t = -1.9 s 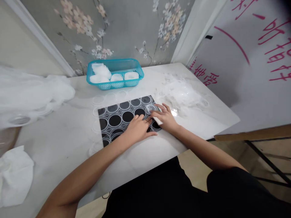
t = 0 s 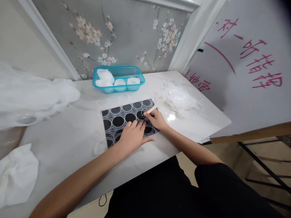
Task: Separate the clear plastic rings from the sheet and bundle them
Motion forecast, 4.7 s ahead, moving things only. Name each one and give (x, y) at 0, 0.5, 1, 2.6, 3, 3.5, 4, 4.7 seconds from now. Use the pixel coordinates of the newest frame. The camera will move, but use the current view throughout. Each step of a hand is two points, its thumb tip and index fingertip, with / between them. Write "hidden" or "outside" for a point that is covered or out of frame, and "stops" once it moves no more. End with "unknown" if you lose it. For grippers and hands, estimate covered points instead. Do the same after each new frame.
white craft knife: (151, 110) (150, 114) (167, 82) (157, 85) (130, 114) (132, 113) (132, 135) (141, 82)
left hand: (154, 139)/(146, 123) (150, 141)/(143, 127) (150, 144)/(144, 127) (136, 148)/(134, 133) (138, 149)/(125, 131) (138, 147)/(125, 137) (137, 148)/(125, 141) (139, 152)/(128, 139)
right hand: (145, 113)/(144, 115) (143, 119)/(143, 120) (156, 89)/(151, 91) (142, 95)/(138, 96) (120, 124)/(120, 126) (121, 125)/(121, 126) (124, 124)/(121, 125) (124, 89)/(123, 91)

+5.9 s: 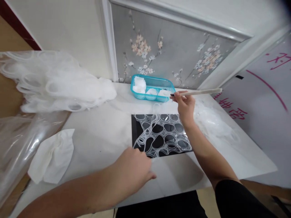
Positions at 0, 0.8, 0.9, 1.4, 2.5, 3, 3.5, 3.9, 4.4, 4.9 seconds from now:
white craft knife: (197, 93) (195, 141) (194, 143) (154, 121) (152, 127) (152, 151) (209, 107) (245, 95) (240, 94) (262, 93)
clear plastic ring sheet: (159, 131) (162, 135) (162, 133) (161, 132) (158, 132) (158, 130) (162, 133) (197, 140) stops
bundle of clear plastic rings: hidden hidden hidden hidden hidden hidden (182, 115) (220, 107) (206, 102) (199, 95)
left hand: (153, 174)/(140, 171) (134, 112)/(132, 112) (131, 107)/(129, 102) (154, 156)/(145, 142) (153, 165)/(145, 151) (154, 166)/(145, 156) (146, 142)/(137, 134) (167, 114)/(157, 109) (207, 109)/(195, 114) (183, 108)/(173, 98)
right hand: (176, 93)/(175, 95) (194, 158)/(193, 159) (197, 159)/(198, 162) (145, 128)/(143, 129) (143, 139)/(141, 140) (143, 135)/(140, 136) (195, 105)/(193, 107) (238, 90)/(226, 92) (222, 98)/(219, 104) (238, 114)/(235, 117)

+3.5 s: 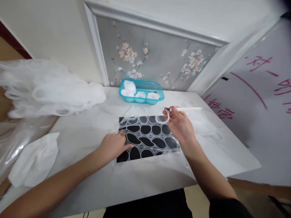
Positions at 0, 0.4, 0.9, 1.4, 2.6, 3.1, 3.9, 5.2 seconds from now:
white craft knife: (185, 109) (206, 98) (194, 98) (207, 96) (238, 98) (214, 101) (214, 117) (261, 127)
clear plastic ring sheet: (145, 135) (161, 140) stops
bundle of clear plastic rings: (162, 117) (186, 109) (170, 105) (166, 99) (180, 107) (166, 100) (167, 108) (177, 105)
left hand: (132, 144)/(125, 137) (145, 117)/(140, 112) (173, 112)/(167, 116) (156, 111)/(152, 101) (162, 120)/(159, 127) (155, 112)/(150, 94) (173, 111)/(160, 95) (166, 123)/(176, 124)
right hand: (173, 107)/(171, 109) (200, 94)/(190, 96) (180, 101)/(177, 106) (188, 116)/(186, 118) (238, 94)/(231, 101) (187, 120)/(177, 120) (172, 138)/(166, 132) (194, 145)/(195, 133)

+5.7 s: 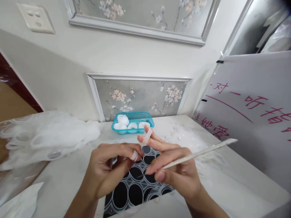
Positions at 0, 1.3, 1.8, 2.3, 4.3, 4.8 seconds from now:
white craft knife: (196, 154) (166, 165) (163, 141) (168, 157) (205, 96) (156, 122)
clear plastic ring sheet: (136, 179) (136, 179) (136, 179) (136, 179) (143, 139) (137, 151)
bundle of clear plastic rings: (141, 145) (125, 147) (113, 128) (129, 121) hidden hidden
left hand: (133, 157)/(139, 163) (122, 151)/(130, 143) (120, 131)/(116, 120) (133, 125)/(128, 120) (51, 128)/(55, 110) (105, 135)/(103, 132)
right hand: (151, 179)/(143, 171) (137, 188)/(130, 188) (147, 156)/(143, 156) (157, 161)/(154, 163) (190, 114)/(190, 117) (154, 132)/(154, 133)

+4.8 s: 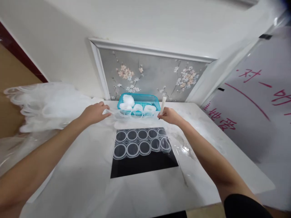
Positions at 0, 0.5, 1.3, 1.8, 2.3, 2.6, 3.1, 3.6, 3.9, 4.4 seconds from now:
white craft knife: (163, 107) (165, 132) (130, 133) (149, 120) (145, 133) (145, 133) (154, 119) (154, 133) (147, 143) (159, 133)
clear plastic ring sheet: (140, 131) (139, 136) (141, 138) stops
small bunch of clear plastic rings: hidden hidden (120, 138) (136, 118) (139, 117) (142, 117) (146, 117) (143, 135) (143, 134) (152, 132)
left hand: (111, 113)/(109, 110) (120, 157)/(120, 156) (121, 157)/(123, 147) (122, 157)/(123, 149) (130, 158)/(130, 147) (129, 158)/(130, 148) (133, 155)/(128, 150) (144, 152)/(142, 145) (144, 152)/(142, 144) (153, 149)/(153, 142)
right hand: (159, 116)/(159, 118) (158, 140)/(158, 144) (123, 140)/(123, 141) (138, 121)/(135, 123) (135, 139)/(134, 141) (135, 139)/(134, 141) (148, 120)/(146, 121) (145, 137)/(144, 138) (148, 133)/(144, 134) (155, 135)/(153, 137)

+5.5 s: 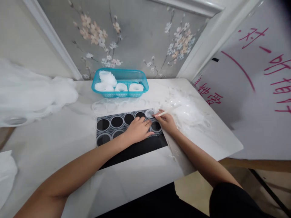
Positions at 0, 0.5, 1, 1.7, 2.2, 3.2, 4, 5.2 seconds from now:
white craft knife: (160, 114) (161, 114) (180, 99) (166, 128) (160, 128) (168, 110) (146, 132) (147, 131)
small bunch of clear plastic rings: (151, 114) (150, 113) (183, 92) (156, 126) hidden hidden (132, 134) (132, 135)
left hand: (154, 132)/(152, 122) (153, 133)/(151, 124) (152, 133)/(151, 125) (151, 138)/(156, 137) (154, 153)/(152, 140) (151, 161)/(149, 144) (138, 161)/(136, 146) (135, 165)/(136, 149)
right hand: (155, 116)/(153, 117) (154, 118)/(152, 118) (171, 102)/(170, 103) (159, 131)/(156, 132) (154, 128)/(152, 130) (158, 114)/(154, 114) (136, 139)/(133, 139) (136, 138)/(133, 138)

